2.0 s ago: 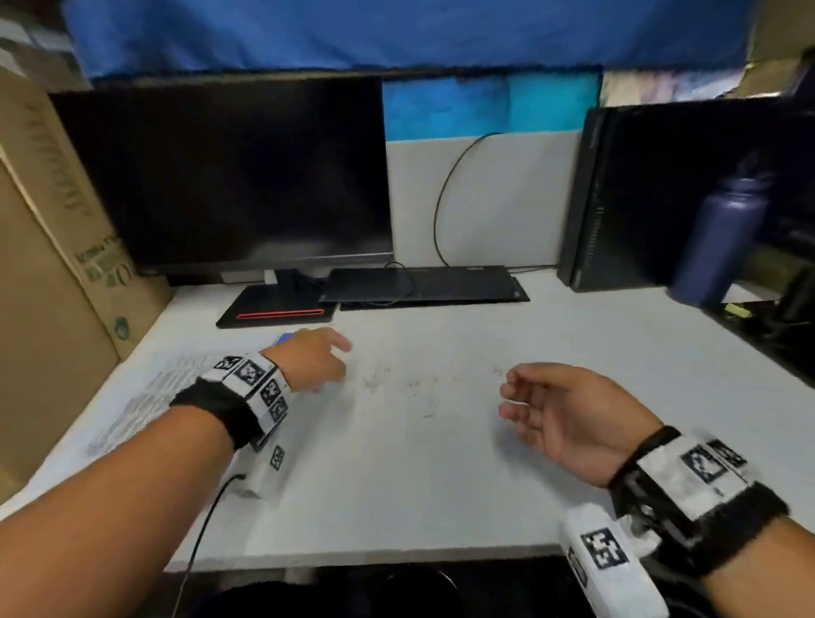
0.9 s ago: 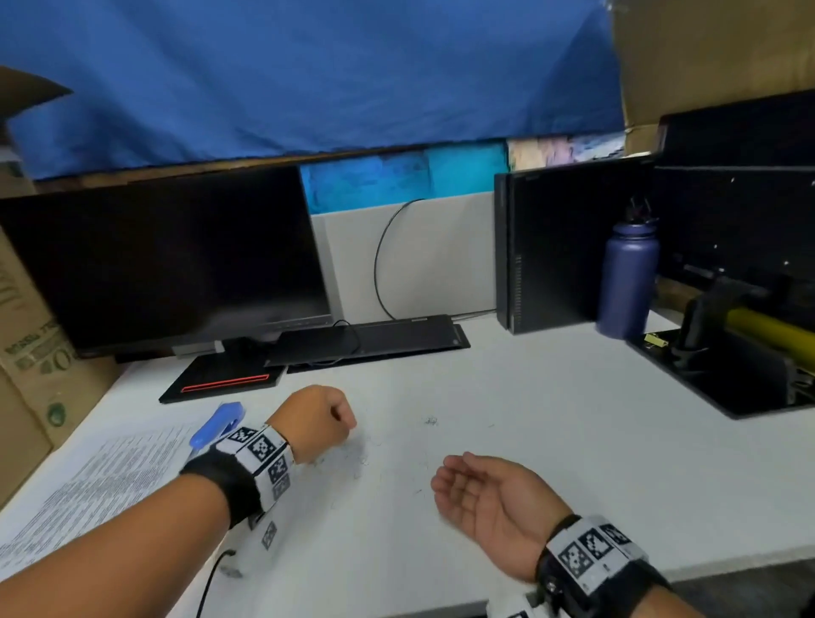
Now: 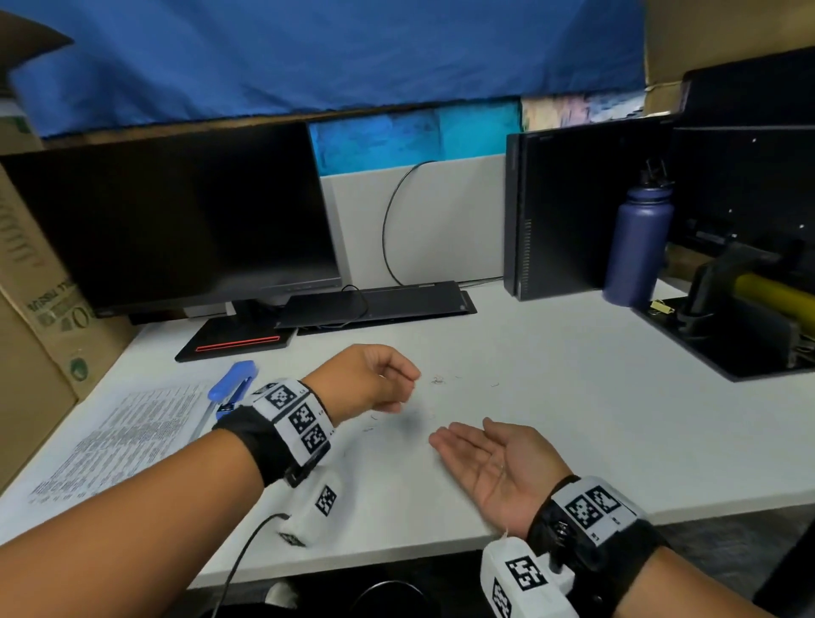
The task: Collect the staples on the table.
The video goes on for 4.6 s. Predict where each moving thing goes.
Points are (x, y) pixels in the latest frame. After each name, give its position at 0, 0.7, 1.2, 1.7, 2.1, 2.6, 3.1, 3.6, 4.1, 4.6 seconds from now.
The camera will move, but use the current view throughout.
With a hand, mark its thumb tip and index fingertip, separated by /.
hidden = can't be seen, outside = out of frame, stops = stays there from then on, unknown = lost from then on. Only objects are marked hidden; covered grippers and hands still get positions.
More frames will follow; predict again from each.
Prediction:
bunch of loose metal staples: (372, 420) (372, 420) (372, 420) (494, 456) (505, 452) (519, 447) (517, 446) (516, 446) (510, 448) (504, 449)
left hand: (403, 393)/(414, 382) (341, 407)/(345, 408) (396, 383)/(407, 380) (487, 424)/(496, 416) (332, 378)/(337, 390) (344, 402)/(352, 400) (379, 425)/(354, 393) (395, 403)/(389, 385) (352, 400)/(354, 389) (354, 418)/(361, 422)
right hand: (474, 417)/(442, 430) (491, 406)/(453, 431) (498, 397)/(447, 432) (512, 411)/(455, 408) (521, 386)/(514, 429) (501, 412)/(504, 424) (500, 410)/(502, 420) (499, 411)/(498, 420) (489, 409)/(491, 420) (488, 405)/(487, 420)

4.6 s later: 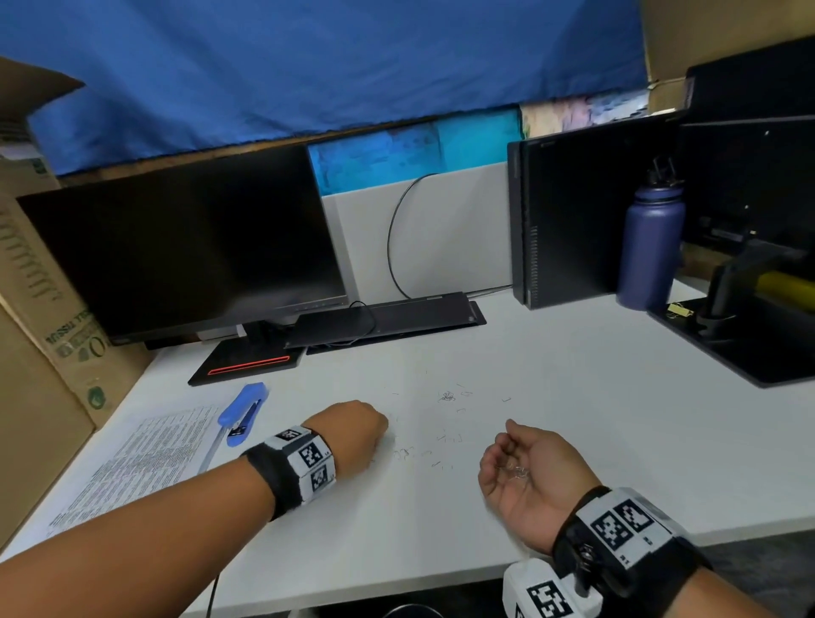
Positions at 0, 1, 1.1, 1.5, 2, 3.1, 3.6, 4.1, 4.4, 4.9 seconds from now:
bunch of loose metal staples: (517, 471) (511, 475) (507, 471) (514, 471) (523, 471) (508, 476) (516, 472) (539, 457) (532, 463) (519, 473)
left hand: (363, 440)/(371, 444) (493, 444)/(505, 435) (481, 433)/(492, 425) (348, 423)/(345, 434) (363, 450)/(369, 444) (474, 444)/(487, 436) (463, 400)/(476, 406) (471, 414)/(462, 407) (383, 420)/(391, 430) (386, 452)/(395, 460)
right hand: (499, 423)/(498, 440) (486, 437)/(465, 421) (482, 433)/(468, 426) (512, 415)/(512, 443) (504, 430)/(504, 439) (534, 414)/(473, 436) (504, 428)/(481, 433) (524, 412)/(508, 418) (515, 415)/(500, 422) (497, 422)/(481, 433)

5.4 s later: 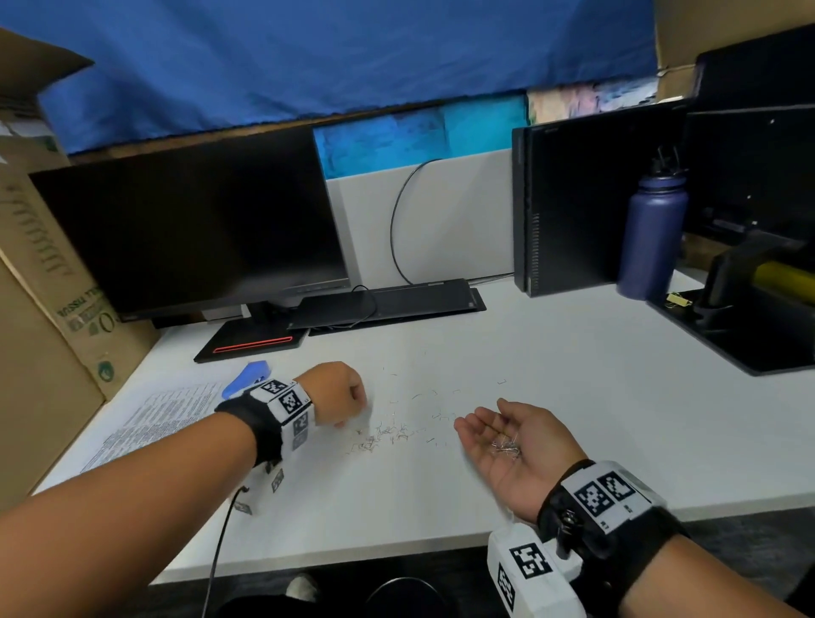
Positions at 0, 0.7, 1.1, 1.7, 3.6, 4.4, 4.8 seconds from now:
bunch of loose metal staples: (506, 447) (500, 455) (486, 463) (468, 479) hidden hidden hidden
left hand: (356, 401)/(364, 409) (380, 422)/(386, 421) (473, 447)/(480, 443) (413, 429)/(433, 427) (235, 494)/(251, 505) (276, 387)/(286, 398) (286, 400)/(293, 411)
right hand: (488, 401)/(472, 410) (482, 405)/(463, 418) (482, 412)/(439, 416) (441, 432)/(428, 440) (446, 611)/outside (382, 460)/(423, 430) (402, 372)/(434, 360)

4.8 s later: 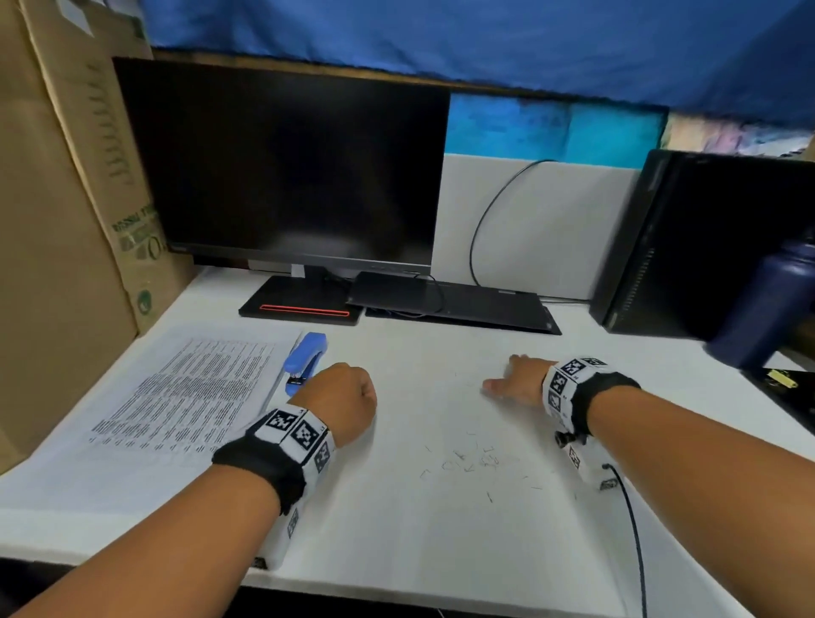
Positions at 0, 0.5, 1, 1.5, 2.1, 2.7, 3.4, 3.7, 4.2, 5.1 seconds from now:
bunch of loose metal staples: (474, 460) (455, 458) (436, 457) (458, 465) (480, 465) (481, 469) (492, 463) (498, 460) (585, 477) (620, 472)
left hand: (361, 391)/(366, 404) (364, 399)/(372, 411) (389, 448)/(398, 433) (384, 444)/(396, 435) (462, 435)/(474, 430) (447, 455)/(459, 440) (484, 457)/(487, 468) (470, 451)/(484, 462) (569, 466)/(575, 462) (464, 463)/(472, 454)
right hand: (481, 386)/(512, 379) (408, 466)/(424, 415) (434, 480)/(459, 444) (436, 440)/(450, 427) (594, 444)/(575, 428) (614, 441)/(604, 429) (606, 433)/(585, 421) (598, 438)/(574, 430) (591, 448)/(536, 435) (645, 433)/(596, 421)

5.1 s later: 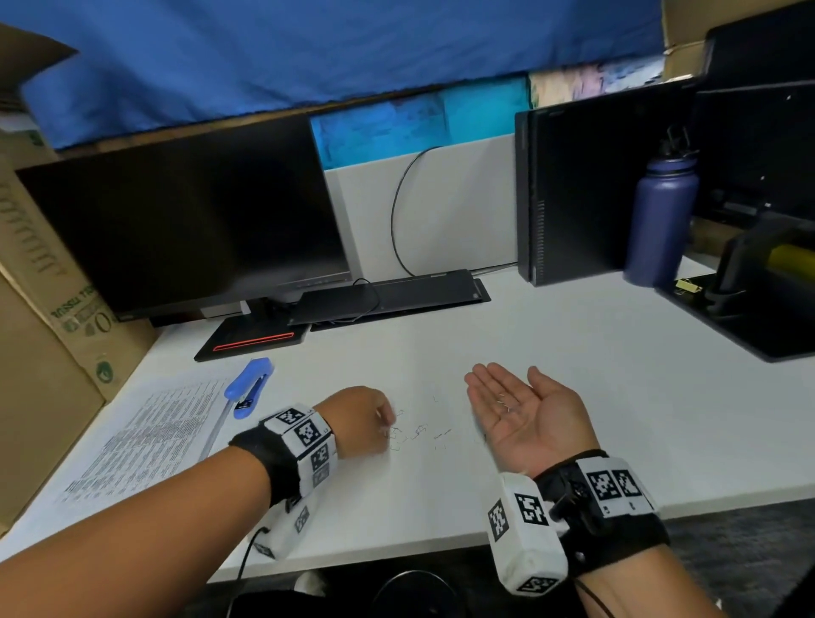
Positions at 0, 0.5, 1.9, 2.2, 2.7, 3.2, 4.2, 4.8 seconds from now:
bunch of loose metal staples: (504, 408) (497, 410) (474, 428) (470, 431) (500, 415) (484, 429) hidden hidden
left hand: (383, 436)/(394, 427) (379, 432)/(406, 431) (475, 415)/(478, 408) (454, 390)/(468, 388) (388, 440)/(397, 449) (398, 415)/(402, 413) (257, 472)/(276, 487) (249, 490)/(269, 490)
right hand: (522, 368)/(483, 369) (509, 369)/(472, 374) (482, 390)/(447, 385) (479, 388)/(444, 385) (509, 373)/(471, 376) (493, 383)/(455, 390) (349, 458)/(386, 494) (396, 597)/outside

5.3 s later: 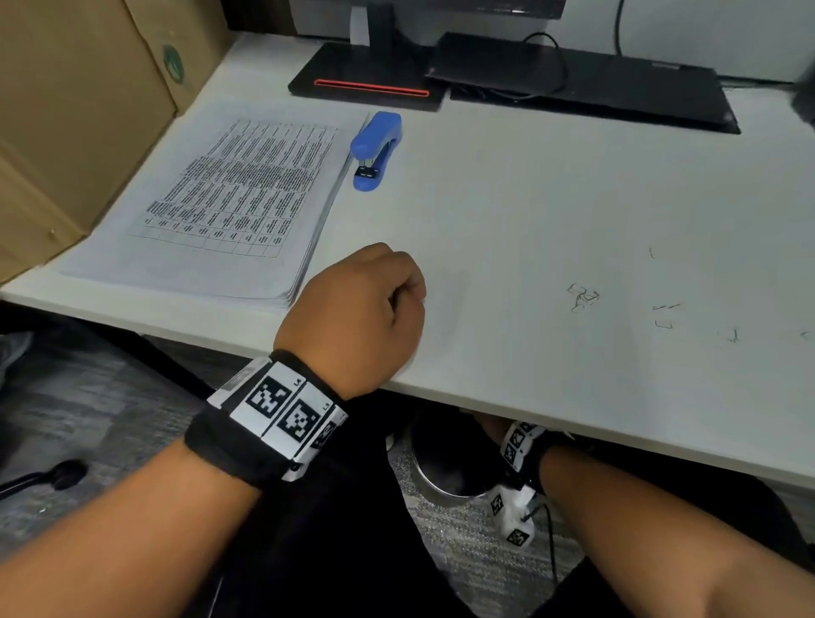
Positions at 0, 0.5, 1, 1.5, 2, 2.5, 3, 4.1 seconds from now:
left hand: (401, 293)/(419, 299) (398, 294)/(420, 301) (514, 369)/(477, 281) (575, 349)/(599, 283) (531, 317)/(571, 264) (534, 322)/(567, 270) (542, 308)/(567, 272) (540, 273)/(579, 281)

